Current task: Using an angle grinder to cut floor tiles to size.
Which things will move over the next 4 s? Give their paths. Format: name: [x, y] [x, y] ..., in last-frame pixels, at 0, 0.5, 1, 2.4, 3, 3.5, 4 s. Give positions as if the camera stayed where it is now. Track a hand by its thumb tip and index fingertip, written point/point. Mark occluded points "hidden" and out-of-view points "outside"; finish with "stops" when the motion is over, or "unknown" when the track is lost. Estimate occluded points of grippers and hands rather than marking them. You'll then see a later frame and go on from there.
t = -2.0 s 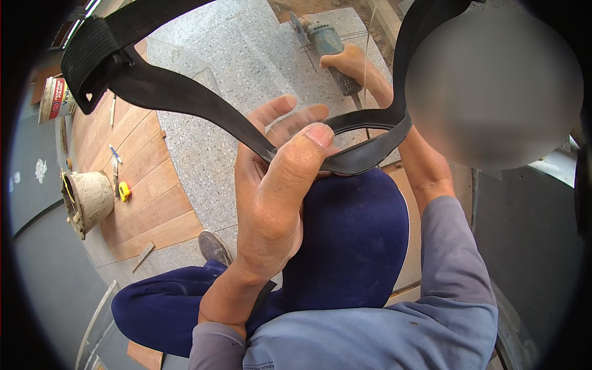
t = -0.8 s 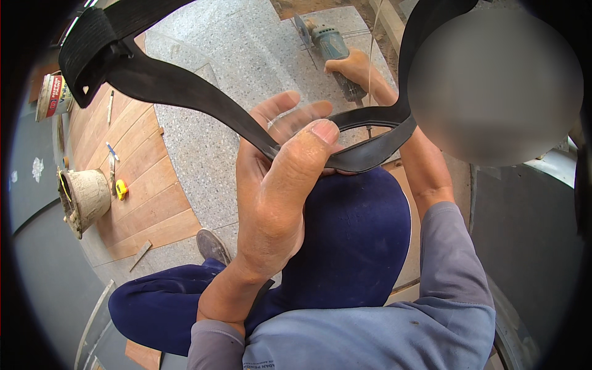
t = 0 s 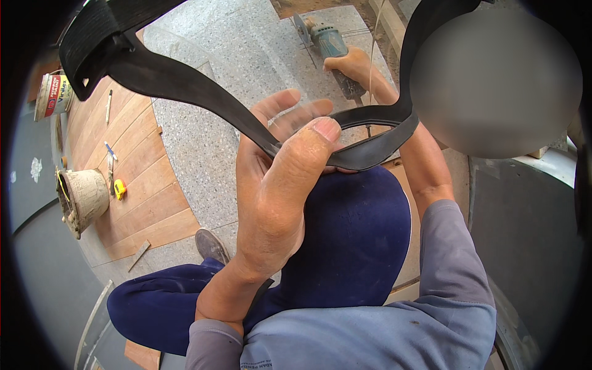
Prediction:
teal angle grinder: [335, 52] [332, 48] [329, 41] [321, 27] [320, 28] [323, 32] [327, 37]
right hand: [326, 66]/[334, 63] [325, 62]/[334, 62] [323, 56]/[332, 56] [313, 40]/[324, 40] [313, 41]/[325, 40] [317, 46]/[327, 46] [320, 51]/[331, 50]

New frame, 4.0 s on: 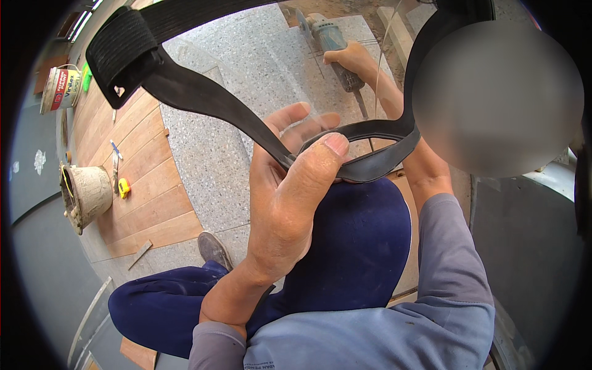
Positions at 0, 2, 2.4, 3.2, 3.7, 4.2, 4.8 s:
black-framed safety goggles: hidden [288, 79] [290, 79] [292, 76] [289, 76] [289, 77] [298, 69]
teal angle grinder: [335, 47] [342, 61] [337, 53] [329, 38] stops
right hand: [328, 61]/[338, 60] [332, 74]/[343, 73] [332, 68]/[340, 67] [322, 52]/[332, 54] [318, 48]/[329, 48] [319, 49]/[330, 48] [319, 47]/[325, 42]

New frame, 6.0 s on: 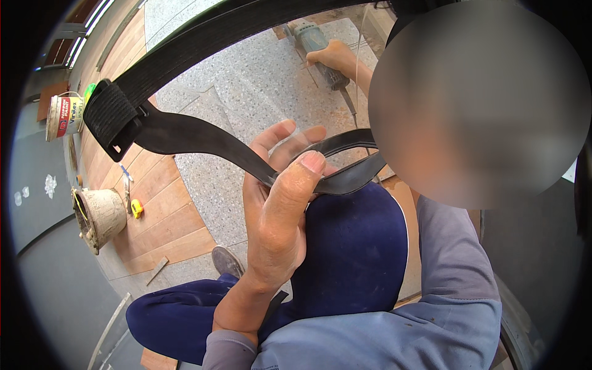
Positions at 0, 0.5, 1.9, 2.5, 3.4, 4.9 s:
teal angle grinder: [318, 48] [320, 50] [322, 53] [324, 56] [326, 61] [330, 65]
right hand: [310, 61]/[320, 59] [312, 63]/[321, 60] [313, 65]/[323, 62] [316, 69]/[325, 65] [319, 73]/[328, 70] [319, 78]/[332, 74]

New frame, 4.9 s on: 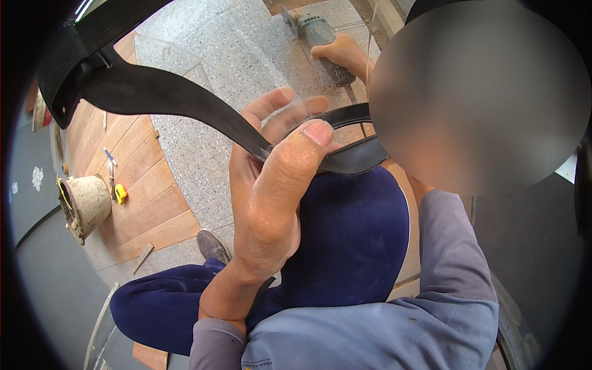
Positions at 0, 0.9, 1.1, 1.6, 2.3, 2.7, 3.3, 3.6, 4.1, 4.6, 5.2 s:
black-framed safety goggles: hidden [251, 65] [252, 64] [254, 63] [255, 64] [254, 64] [256, 62] [255, 64] [257, 64] [179, 99] [342, 252]
teal angle grinder: [325, 43] [324, 43] [324, 43] [324, 42] [324, 42] [324, 42] [322, 41] [323, 41] [327, 33] [372, 29] [410, 105]
right hand: [312, 55]/[325, 52] [312, 56]/[326, 53] [312, 56]/[327, 54] [313, 55]/[327, 54] [317, 55]/[328, 55] [318, 55]/[329, 54] [316, 54]/[326, 54] [317, 54]/[326, 53] [317, 47]/[326, 49] [366, 42]/[369, 28] [413, 122]/[383, 103]

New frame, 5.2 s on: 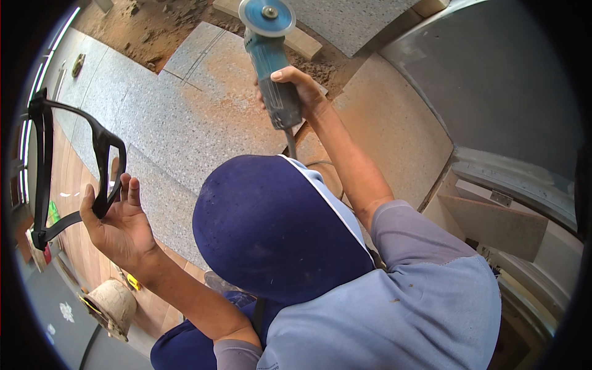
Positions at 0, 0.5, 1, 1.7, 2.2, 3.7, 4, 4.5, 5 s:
black-framed safety goggles: [79, 165] [95, 196] [113, 237] [130, 246] stops
teal angle grinder: [272, 63] [351, 109] [387, 127] [351, 142] [332, 142] [373, 138] [391, 147] stops
left hand: [91, 191]/[104, 176] [106, 209]/[113, 204] [122, 239]/[126, 227] [135, 248]/[138, 237] [131, 247]/[141, 238] [306, 167]/[300, 154] [254, 135]/[253, 127] [231, 124]/[232, 116] [223, 119]/[225, 113]
right hand: [278, 73]/[257, 78] [348, 125]/[340, 119] [384, 132]/[377, 136] [354, 157]/[346, 155] [336, 158]/[329, 157] [359, 139]/[373, 135] [381, 146]/[392, 143] stops

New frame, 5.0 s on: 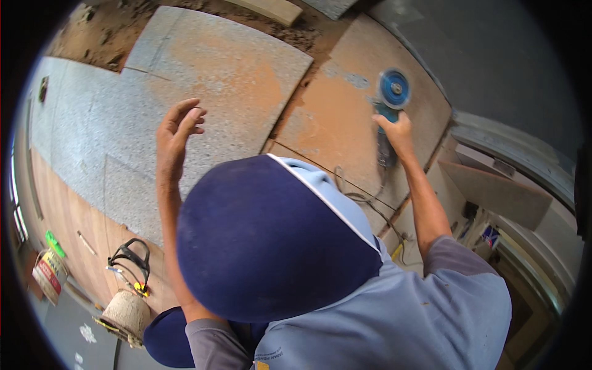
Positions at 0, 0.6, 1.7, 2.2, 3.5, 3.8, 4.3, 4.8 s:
teal angle grinder: [389, 116] [391, 116] [398, 98] stops
gray speckled tile with cut lines: [207, 104] [207, 104] [192, 108] [194, 108] [191, 105] [187, 103] [197, 97] [225, 81]
left hand: [196, 110]/[198, 101] [157, 120]/[162, 114] [145, 165]/[150, 168] [150, 168]/[156, 172] [151, 172]/[155, 177] [152, 177]/[159, 176] [176, 177]/[187, 173] [235, 159]/[243, 162]
right hand: [377, 116]/[388, 114] [379, 117]/[387, 113] [232, 29]/[245, 27] [234, 23]/[245, 24] [228, 21]/[236, 23] [216, 10]/[226, 11] outside outside

